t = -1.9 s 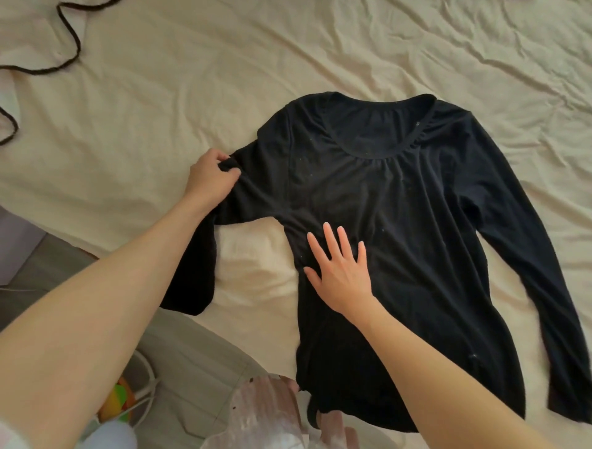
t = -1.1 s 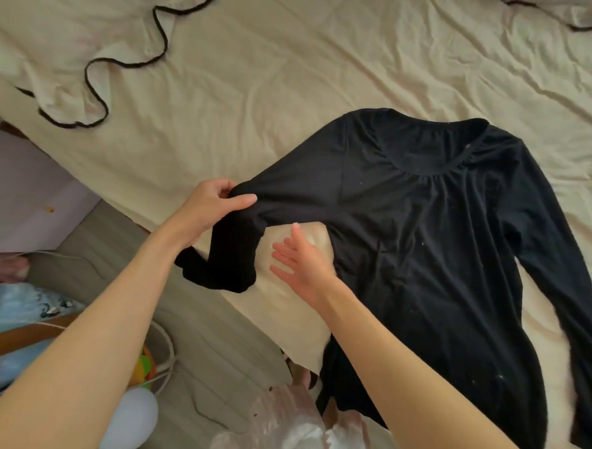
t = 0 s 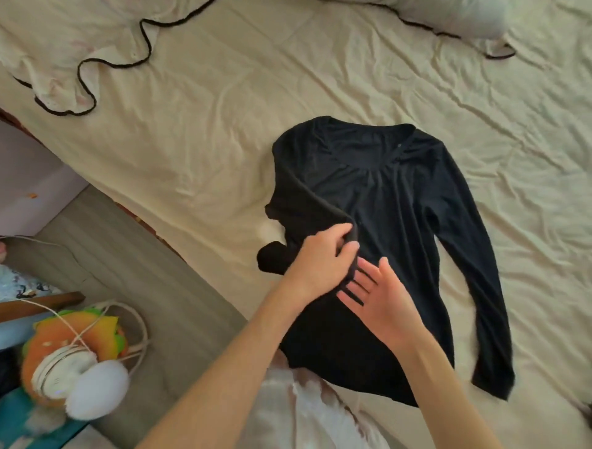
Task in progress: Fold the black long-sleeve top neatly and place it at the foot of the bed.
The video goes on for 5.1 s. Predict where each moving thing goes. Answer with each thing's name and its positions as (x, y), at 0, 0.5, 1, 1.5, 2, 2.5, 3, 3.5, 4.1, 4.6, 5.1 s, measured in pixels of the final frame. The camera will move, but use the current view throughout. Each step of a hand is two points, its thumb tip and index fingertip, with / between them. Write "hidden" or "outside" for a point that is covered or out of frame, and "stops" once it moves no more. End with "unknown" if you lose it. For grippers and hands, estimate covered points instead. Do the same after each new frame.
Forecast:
black long-sleeve top: (365, 245) (377, 251) (385, 254) (379, 249) (376, 248) (374, 249) (376, 246) (362, 235) (360, 228) (361, 237) (370, 252)
left hand: (355, 239)/(350, 220) (364, 289)/(328, 262) (445, 354)/(448, 341) (387, 295)/(380, 290) (386, 300)/(380, 298) (372, 317)/(359, 307) (302, 209)/(297, 211) (275, 203)/(276, 205) (280, 269)/(282, 277) (284, 315)/(279, 312) (369, 334)/(371, 303)
right hand: (378, 258)/(351, 260) (413, 288)/(407, 290) (458, 302)/(439, 316) (421, 341)/(417, 326) (419, 323)/(418, 327) (459, 324)/(456, 324) (375, 211)/(375, 203) (316, 148)/(316, 152) (339, 272)/(343, 249) (356, 304)/(360, 277) (498, 354)/(513, 345)

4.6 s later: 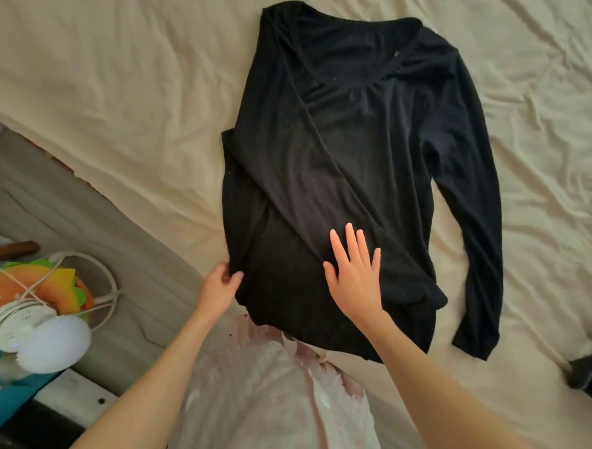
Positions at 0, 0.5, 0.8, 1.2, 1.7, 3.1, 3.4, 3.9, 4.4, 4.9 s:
black long-sleeve top: (338, 181) (346, 199) (349, 199) (393, 214) (381, 215) (360, 170) (362, 171) (351, 174) (342, 185) (343, 195)
left hand: (242, 273)/(238, 269) (338, 297)/(343, 262) (385, 319)/(396, 286) (474, 314)/(447, 283) (309, 288)/(319, 271) (438, 65)/(443, 67) (439, 55)/(434, 43) (337, 200)/(318, 182) (289, 206)/(291, 208) (310, 228)/(297, 220)
right hand: (327, 261)/(334, 230) (485, 316)/(503, 306) (483, 321)/(479, 317) (461, 344)/(444, 336) (464, 287)/(457, 286) (440, 135)/(422, 138) (447, 150)/(441, 146) (380, 196)/(375, 194) (324, 224)/(322, 227) (330, 248)/(318, 257)

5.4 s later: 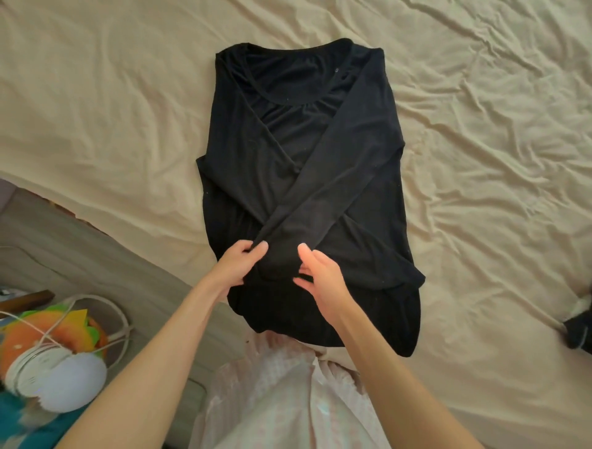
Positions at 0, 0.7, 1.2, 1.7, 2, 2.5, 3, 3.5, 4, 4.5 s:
black long-sleeve top: (307, 194) (309, 195) (309, 209) (310, 216) (320, 244) (345, 297) (327, 176) (311, 156) (315, 178) (396, 199)
left hand: (266, 244)/(263, 246) (231, 307)/(233, 298) (235, 292)/(224, 282) (219, 353)/(222, 348) (214, 394)/(222, 397) (197, 408)/(211, 397) (189, 111)/(201, 111) (229, 205)/(228, 215) (222, 243)/(221, 241) (424, 216)/(413, 206)
right hand: (296, 248)/(288, 257) (279, 318)/(277, 315) (404, 308)/(414, 305) (400, 341)/(397, 340) (431, 373)/(426, 373) (489, 381)/(481, 387) (457, 105)/(447, 107) (404, 211)/(404, 224) (404, 236)/(404, 238) (452, 251)/(429, 252)

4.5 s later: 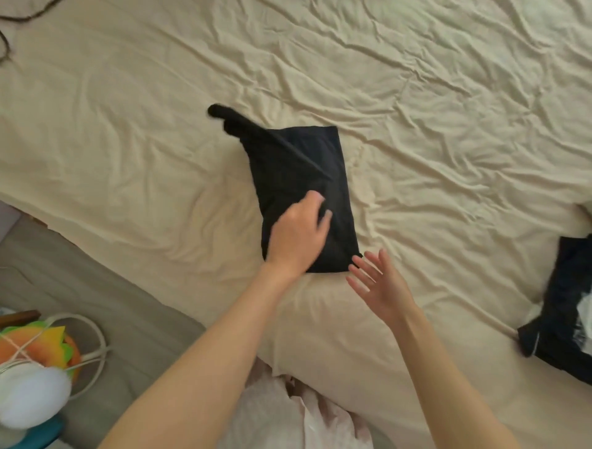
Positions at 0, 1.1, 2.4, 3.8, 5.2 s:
black long-sleeve top: (301, 194) (320, 214) (312, 221) (413, 262) outside
left hand: (326, 210)/(318, 202) (286, 279)/(288, 259) (292, 203)/(293, 185) (336, 197)/(329, 190) outside
right hand: (378, 250)/(361, 253) (348, 272)/(351, 265) (340, 201)/(345, 189) (511, 271)/(504, 227) outside

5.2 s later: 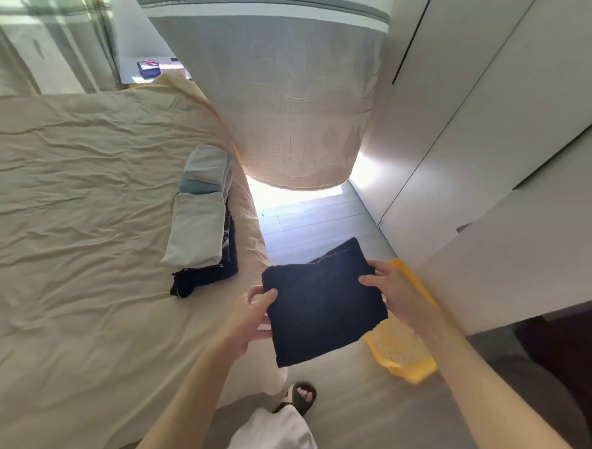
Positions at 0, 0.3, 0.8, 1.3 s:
black long-sleeve top: (322, 304) (319, 246) (248, 209) (198, 210)
left hand: (275, 289)/(275, 289) (280, 250)/(278, 252) (218, 226)/(216, 230) (174, 231)/(173, 237)
right hand: (359, 275)/(351, 262) (341, 219)/(333, 212) (255, 182)/(244, 178) (191, 187)/(182, 187)

